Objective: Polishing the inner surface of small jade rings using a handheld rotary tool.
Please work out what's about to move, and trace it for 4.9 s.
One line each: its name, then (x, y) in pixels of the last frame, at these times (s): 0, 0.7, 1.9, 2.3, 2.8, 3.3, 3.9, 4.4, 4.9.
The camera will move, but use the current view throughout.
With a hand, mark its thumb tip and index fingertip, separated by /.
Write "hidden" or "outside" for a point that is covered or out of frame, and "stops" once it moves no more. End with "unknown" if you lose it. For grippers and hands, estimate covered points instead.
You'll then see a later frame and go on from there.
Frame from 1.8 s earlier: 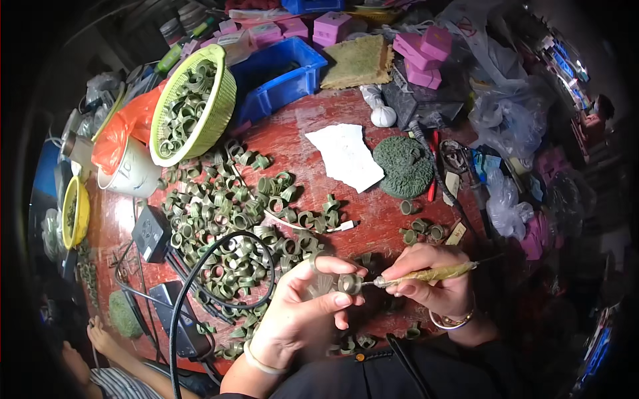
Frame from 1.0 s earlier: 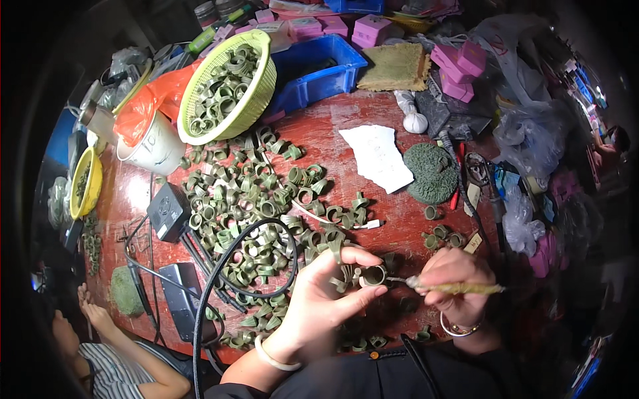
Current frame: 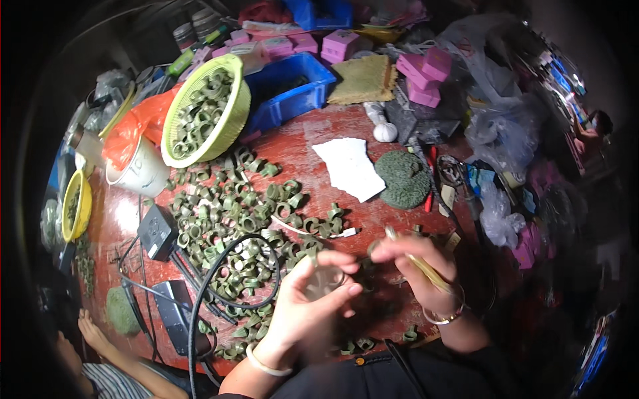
yellow-handled carving tool: (424, 267) (423, 286) (402, 277) (426, 282) (421, 295) (418, 310) (436, 258) (432, 281) (432, 270)
small green ring: hidden (339, 273) (360, 270) (348, 271) (342, 274) (347, 275) (359, 284) stops
left hand: (355, 286)/(350, 263) (347, 289)/(330, 275) (343, 271)/(354, 274) (350, 286)/(339, 258) (343, 291)/(335, 259) (343, 289)/(340, 259) (355, 300)/(360, 275) (350, 286)/(364, 276) (348, 286)/(361, 278)
right hand: (395, 262)/(388, 247) (400, 293)/(399, 266) (370, 282)/(374, 263) (397, 295)/(400, 261) (380, 303)/(386, 277) (378, 314)/(383, 293) (423, 270)/(406, 267) (396, 295)/(395, 281) (395, 289)/(394, 275)

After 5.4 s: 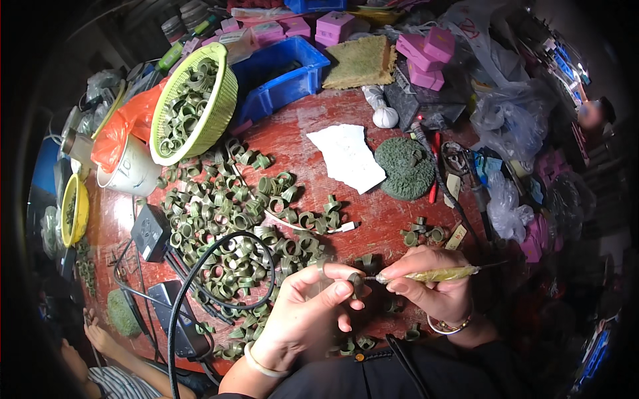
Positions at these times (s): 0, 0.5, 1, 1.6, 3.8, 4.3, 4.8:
yellow-handled carving tool: (431, 275) (428, 299) (420, 309) (420, 312) (434, 282) (433, 282) (459, 245)
dark soldering iron: (478, 194) (478, 194) (478, 194) (478, 194) (401, 275) (398, 275) (444, 213)
small green ring: (356, 285) (346, 278) stops
left hand: (343, 286)/(355, 274) (345, 296)/(336, 266) (342, 294)/(329, 265) (332, 292)/(329, 258) (337, 287)/(337, 246) (337, 288)/(336, 246) (336, 290)/(335, 254)
right hand: (393, 285)/(394, 273) (386, 302)/(389, 285) (375, 303)/(382, 286) (378, 308)/(383, 290) (400, 288)/(416, 259) (395, 287)/(412, 260) (446, 222)/(456, 212)

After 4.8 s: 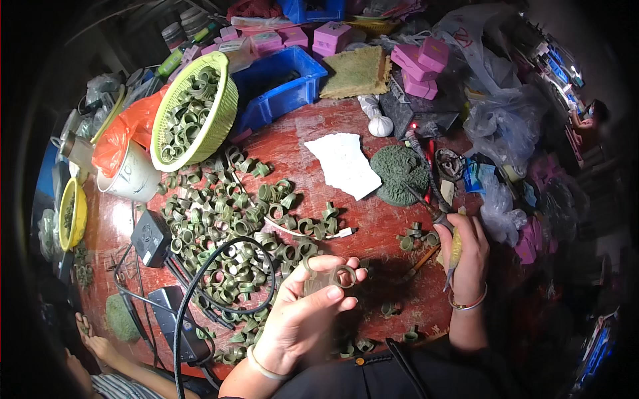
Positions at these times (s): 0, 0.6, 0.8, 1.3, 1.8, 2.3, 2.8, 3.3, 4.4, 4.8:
yellow-handled carving tool: (455, 249) (441, 282) (436, 282) (435, 282) (437, 281) (441, 277) (481, 221) (473, 218) (418, 303) (443, 248)
dark soldering iron: (440, 218) (408, 279) (403, 277) (401, 277) (403, 276) (409, 272) (471, 194) (468, 196) (474, 200) (474, 200)
small green ring: (344, 277) (348, 278) (348, 280) (350, 281) (350, 280) (347, 282) (335, 288) (351, 285) (351, 275) (410, 242)
left hand: (337, 293)/(335, 259) (343, 294)/(342, 258) (344, 294)/(342, 259) (344, 294)/(345, 259) (345, 294)/(345, 259) (347, 295)/(347, 262) (345, 302)/(337, 270) (353, 299)/(336, 275) (343, 293)/(345, 284) (309, 272)/(323, 262)
right hand: (442, 227)/(452, 217) (412, 290)/(420, 262) (404, 291)/(415, 263) (403, 290)/(414, 262) (401, 286)/(414, 261) (408, 284)/(421, 258) (473, 204)/(480, 198) (468, 205)/(477, 193) (383, 305)/(388, 285) (427, 232)/(428, 226)

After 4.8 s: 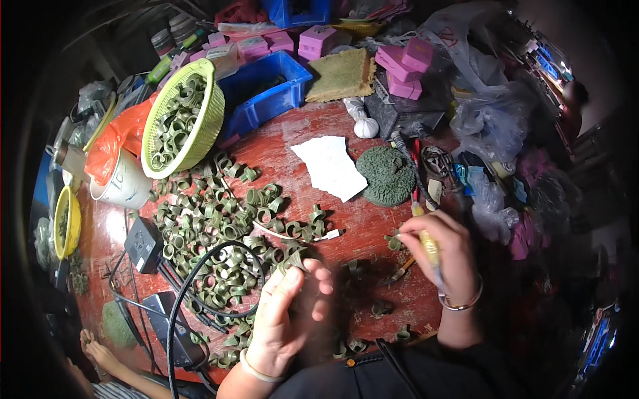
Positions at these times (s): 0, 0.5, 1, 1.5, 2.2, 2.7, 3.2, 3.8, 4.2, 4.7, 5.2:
yellow-handled carving tool: (429, 246) (392, 282) (400, 297) (405, 297) (407, 292) (415, 274) (411, 273) (418, 276) (416, 269) (421, 253) (412, 291)
small green ring: hidden (330, 272) (326, 276) (325, 281) (331, 281) (342, 292) (336, 286) (337, 283) (346, 296) (339, 297) (331, 283)
handful of green rings: hidden (309, 298) (297, 286) (296, 288) (302, 287) (308, 294) (306, 290) (306, 289) (311, 296) (307, 294) hidden
left hand: (295, 273)/(309, 263) (345, 298)/(343, 271) (322, 294)/(309, 264) (318, 293)/(312, 266) (317, 292)/(319, 264) (333, 294)/(339, 277) (326, 296)/(327, 269) (322, 291)/(328, 267) (333, 297)/(340, 280) (325, 296)/(328, 279) (307, 279)/(314, 271)
right hand: (413, 231)/(413, 225) (359, 289)/(370, 275) (385, 322)/(372, 275) (366, 306)/(366, 284) (369, 303)/(372, 281) (382, 294)/(380, 277) (386, 290)/(378, 275) (382, 297)/(381, 281) (383, 288)/(381, 277) (412, 258)/(397, 252) (373, 298)/(374, 278)

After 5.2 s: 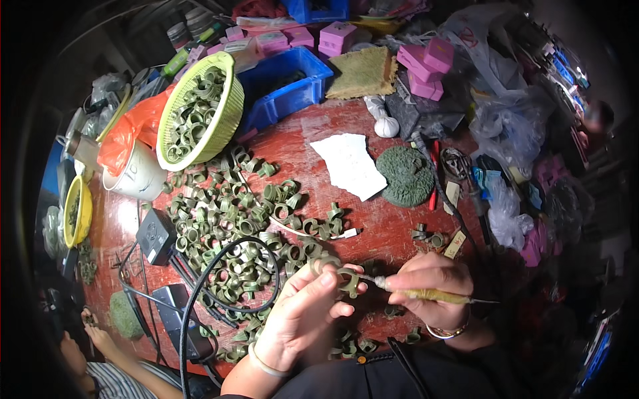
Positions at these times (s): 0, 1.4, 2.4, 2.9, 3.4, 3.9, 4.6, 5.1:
yellow-handled carving tool: (429, 293) (416, 284) (418, 302) (429, 297) (441, 277) (433, 285) (435, 274) (427, 272)
small green ring: (348, 282) (379, 295) hidden hidden hidden hidden hidden hidden
small green ring: hidden hidden (344, 285) (351, 287) (357, 286) (354, 285) (343, 274) (344, 270)
handful of green rings: hidden hidden (315, 288) (322, 290) (333, 299) (333, 298) stops
left hand: (325, 277)/(332, 269) (339, 281)/(348, 275) (346, 299)/(335, 270) (347, 302)/(343, 272) (357, 300)/(351, 271) (357, 298)/(347, 270) (323, 268)/(343, 258) (324, 265)/(342, 256)
right hand: (389, 299)/(393, 279) (389, 291)/(392, 284) (382, 308)/(384, 286) (389, 299)/(391, 278) (409, 279)/(413, 261) (395, 293)/(401, 272) (400, 278)/(404, 260) (398, 274)/(398, 254)

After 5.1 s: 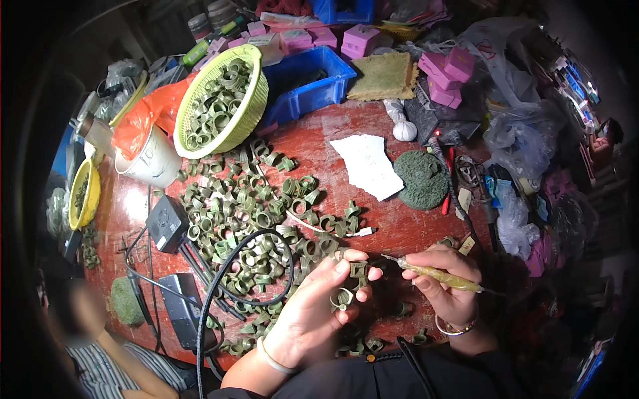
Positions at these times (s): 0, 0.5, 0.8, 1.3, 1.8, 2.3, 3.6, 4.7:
yellow-handled carving tool: (439, 275) (443, 262) (445, 261) (442, 256) (486, 242) (439, 282) (441, 280) (439, 275)
small green ring: (358, 270) (283, 173) (163, 98) (249, 163) (371, 248) (362, 267) (368, 279) (377, 278)
left hand: (340, 264)/(357, 256) (257, 179)/(263, 163) (169, 76)/(160, 80) (189, 44)/(189, 44) (353, 240)/(373, 235) (339, 260)/(360, 253) (368, 294)/(367, 265) (375, 293)/(373, 266)
right hand: (411, 276)/(412, 257) (421, 261)/(415, 244) (418, 260)/(412, 244) (419, 256)/(413, 241) (469, 223)/(458, 210) (442, 291)/(416, 258) (412, 292)/(411, 277) (424, 310)/(413, 267)

